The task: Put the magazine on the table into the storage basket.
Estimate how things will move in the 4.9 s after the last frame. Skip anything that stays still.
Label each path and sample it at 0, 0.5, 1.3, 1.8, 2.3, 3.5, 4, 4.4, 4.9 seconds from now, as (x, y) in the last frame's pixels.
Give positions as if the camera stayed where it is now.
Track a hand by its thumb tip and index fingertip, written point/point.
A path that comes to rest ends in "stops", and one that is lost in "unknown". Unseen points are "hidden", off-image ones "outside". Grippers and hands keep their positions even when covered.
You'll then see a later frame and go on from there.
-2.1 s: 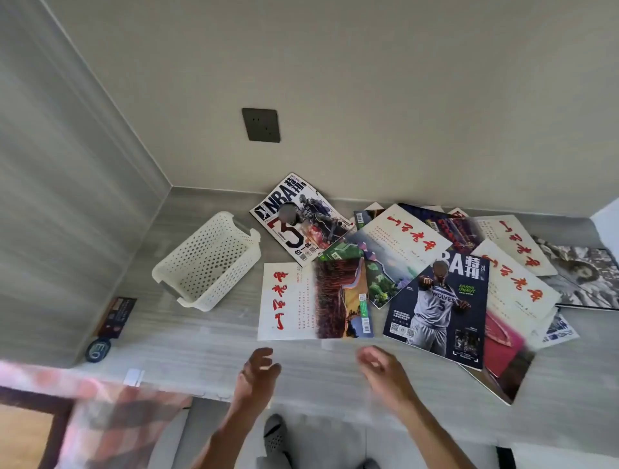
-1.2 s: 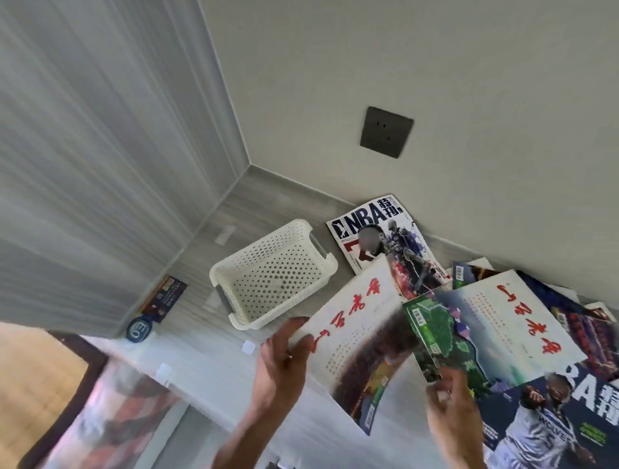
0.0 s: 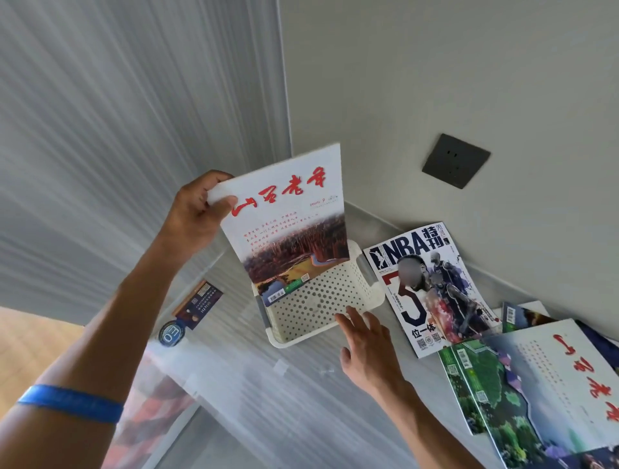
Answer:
white magazine with autumn forest cover: (288, 224) (299, 257) (297, 267) (297, 267) (297, 267) hidden hidden hidden hidden
white NBA magazine with large 3: (429, 286) (429, 286) (429, 286) (431, 285) (445, 314) (312, 274) (307, 270) (299, 266) (299, 266)
white magazine with green lakeside cover: (544, 396) (544, 396) (544, 396) (544, 396) (544, 396) (544, 396) (544, 396) (544, 396) (453, 410)
left hand: (240, 199)/(243, 191) (265, 230)/(240, 197) (412, 357)/(403, 337) (436, 327)/(428, 321) (414, 373)/(417, 349) (273, 304)/(275, 298) (287, 315)/(286, 292) (375, 372)/(388, 349) (418, 415)/(411, 379)
right hand: (343, 343)/(337, 309) (343, 346)/(338, 311) (436, 395)/(443, 354) (450, 416)/(446, 368) (520, 349)/(497, 334) (344, 265)/(350, 240) (358, 328)/(358, 307) (465, 403)/(491, 375) outside/(444, 468)

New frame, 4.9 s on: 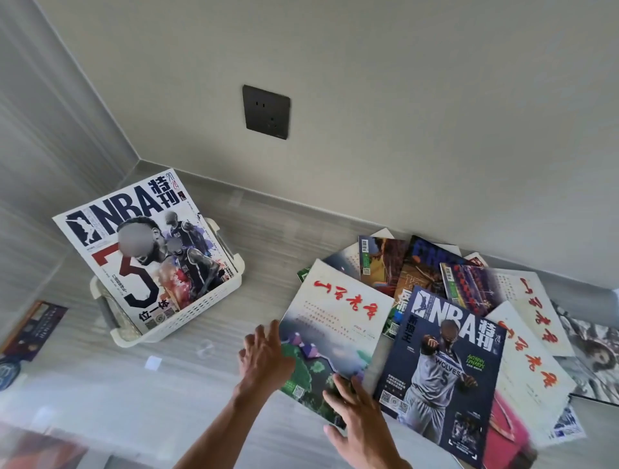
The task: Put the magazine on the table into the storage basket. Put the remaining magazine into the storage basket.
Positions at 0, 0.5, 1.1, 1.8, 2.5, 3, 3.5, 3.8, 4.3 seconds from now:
white magazine with green lakeside cover: (329, 340) (334, 342) (254, 280) (148, 251) stops
navy NBA magazine with Wolves player: (441, 372) (441, 372) (441, 372) (441, 372) (441, 372) (447, 373) (436, 361) (350, 341) (260, 332)
left hand: (287, 355)/(282, 326) (304, 343)/(319, 329) (200, 311)/(205, 286) (87, 286)/(82, 267) (224, 309)/(223, 282) (313, 348)/(321, 322) (322, 360)/(335, 344) (362, 341)/(343, 317) (258, 328)/(266, 321)
right hand: (321, 427)/(320, 390) (329, 414)/(322, 390) (287, 283)/(281, 260) (202, 234)/(180, 228) (323, 318)/(324, 300) (376, 373)/(425, 350) (390, 363)/(387, 355) (319, 360)/(314, 339) (306, 332)/(318, 303)

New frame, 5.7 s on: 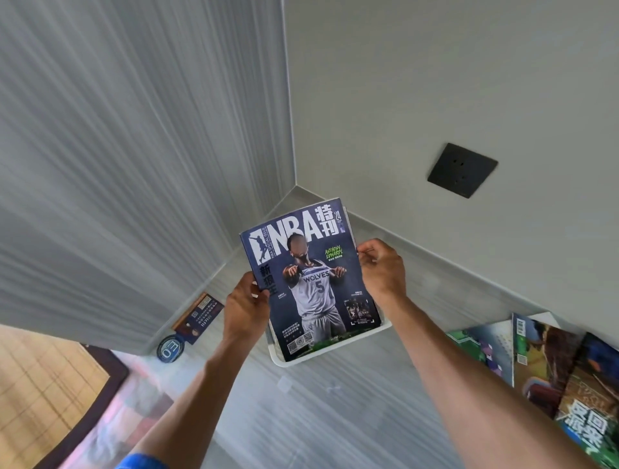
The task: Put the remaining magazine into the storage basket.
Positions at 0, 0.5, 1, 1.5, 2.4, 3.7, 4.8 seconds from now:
dark NBA magazine with basketball game cover: (590, 396) (590, 396) (590, 396) (583, 424) (456, 424) (312, 276) (265, 250)
white magazine with green lakeside cover: (486, 348) (486, 348) (486, 348) (486, 348) (486, 348) (486, 348) (471, 421)
left hand: (265, 289)/(267, 280) (269, 284)/(257, 290) (442, 391)/(444, 366) (464, 438)/(481, 435) (429, 440)/(438, 423) (271, 301)/(271, 300) (409, 427)/(404, 393)
right hand: (362, 257)/(356, 251) (362, 295)/(360, 272) (530, 443)/(527, 414) outside/(551, 436) outside/(440, 468) (362, 268)/(359, 269) outside/(433, 445)

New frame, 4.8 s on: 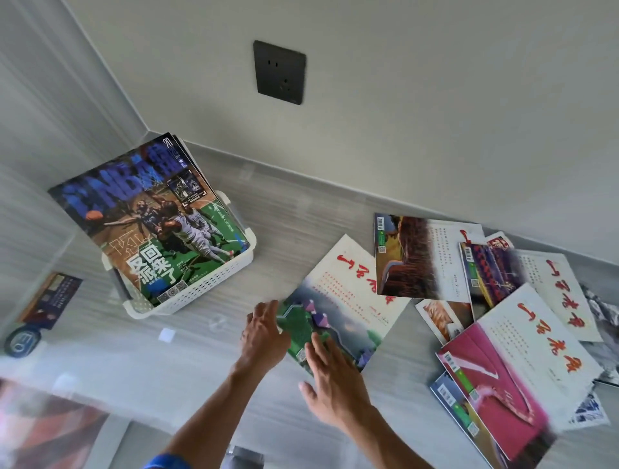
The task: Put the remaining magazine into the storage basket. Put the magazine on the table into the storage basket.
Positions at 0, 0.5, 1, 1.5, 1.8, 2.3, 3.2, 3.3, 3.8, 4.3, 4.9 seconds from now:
white magazine with green lakeside cover: (340, 309) (333, 330) (238, 224) (162, 213) (172, 225) (148, 223) stops
white magazine with autumn forest cover: (426, 259) (426, 259) (426, 259) (426, 259) (426, 259) (426, 259) (343, 303) (342, 305) (355, 306) (319, 247) (179, 197)
left hand: (284, 331)/(280, 305) (293, 317)/(299, 320) (154, 264)/(147, 242) (87, 243)/(83, 243) (111, 255)/(108, 261) (259, 262)/(254, 238) (289, 327)/(280, 302) (287, 337)/(275, 305) (312, 304)/(314, 314) (266, 275)/(265, 264) (113, 253)/(116, 242)
right hand: (298, 382)/(308, 339) (331, 363)/(328, 334) (277, 242)/(273, 240) (182, 216)/(181, 200) (210, 238)/(203, 215) (347, 287)/(355, 260) (331, 381)/(326, 357) (331, 382)/(327, 365) (354, 343)/(352, 329) (360, 274)/(358, 261) (251, 204)/(247, 201)

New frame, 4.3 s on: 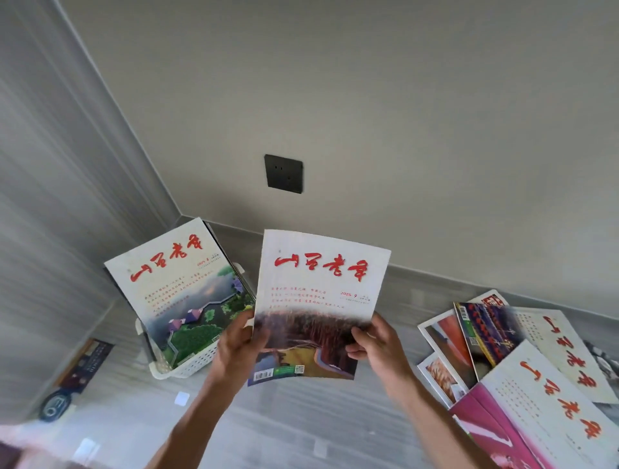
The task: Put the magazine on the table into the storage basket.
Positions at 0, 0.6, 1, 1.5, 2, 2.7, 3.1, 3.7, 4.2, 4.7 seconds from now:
white magazine with autumn forest cover: (317, 308) (210, 269) (178, 285) (188, 294) (182, 288) (182, 288) (182, 288) (182, 288) (182, 288) hidden
white magazine with pink lake cover: (532, 411) (532, 411) (532, 411) (532, 411) (532, 411) (392, 400) (373, 405) (268, 311) (195, 282) (196, 292)
left hand: (271, 334)/(271, 323) (152, 316)/(156, 308) (131, 320)/(132, 310) (146, 327)/(147, 327) (340, 360)/(339, 332) (354, 408)/(341, 390) (344, 407)/(335, 391) (213, 332)/(219, 319) (130, 317)/(136, 304) (152, 326)/(139, 314)
right hand: (354, 331)/(351, 319) (261, 273)/(257, 271) (207, 288)/(205, 271) (246, 314)/(242, 295) (409, 387)/(413, 364) (337, 468)/(347, 422) (396, 437)/(408, 415) (296, 319)/(291, 317) (225, 271)/(218, 271) (253, 303)/(241, 290)

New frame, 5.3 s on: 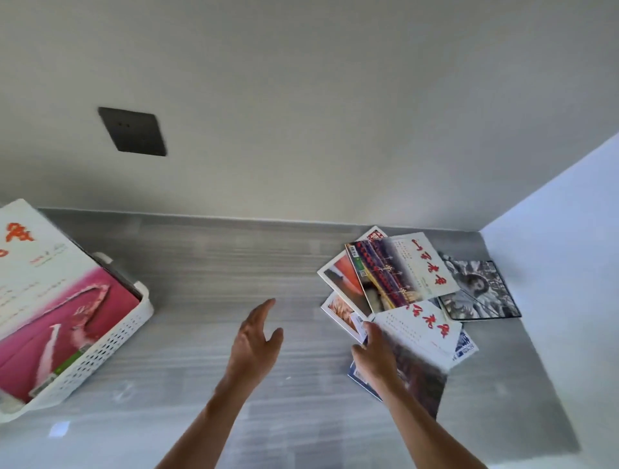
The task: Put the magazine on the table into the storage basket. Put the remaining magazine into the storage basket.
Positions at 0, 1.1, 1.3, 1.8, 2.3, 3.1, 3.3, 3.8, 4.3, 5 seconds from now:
white magazine with autumn forest cover: (411, 353) (342, 368) (348, 367) (336, 356) (69, 337) outside outside outside outside outside
left hand: (279, 332)/(275, 300) (272, 399)/(275, 380) (302, 386)/(296, 370) (287, 373)/(294, 358) (106, 384)/(102, 368) outside outside outside outside outside
right hand: (355, 349)/(365, 324) (306, 386)/(308, 365) (368, 379)/(386, 374) (345, 369)/(347, 358) (205, 323)/(192, 313) (93, 272)/(98, 254) (72, 277)/(81, 246) (50, 263)/(40, 232) (74, 281)/(48, 256) (77, 277)/(70, 242)

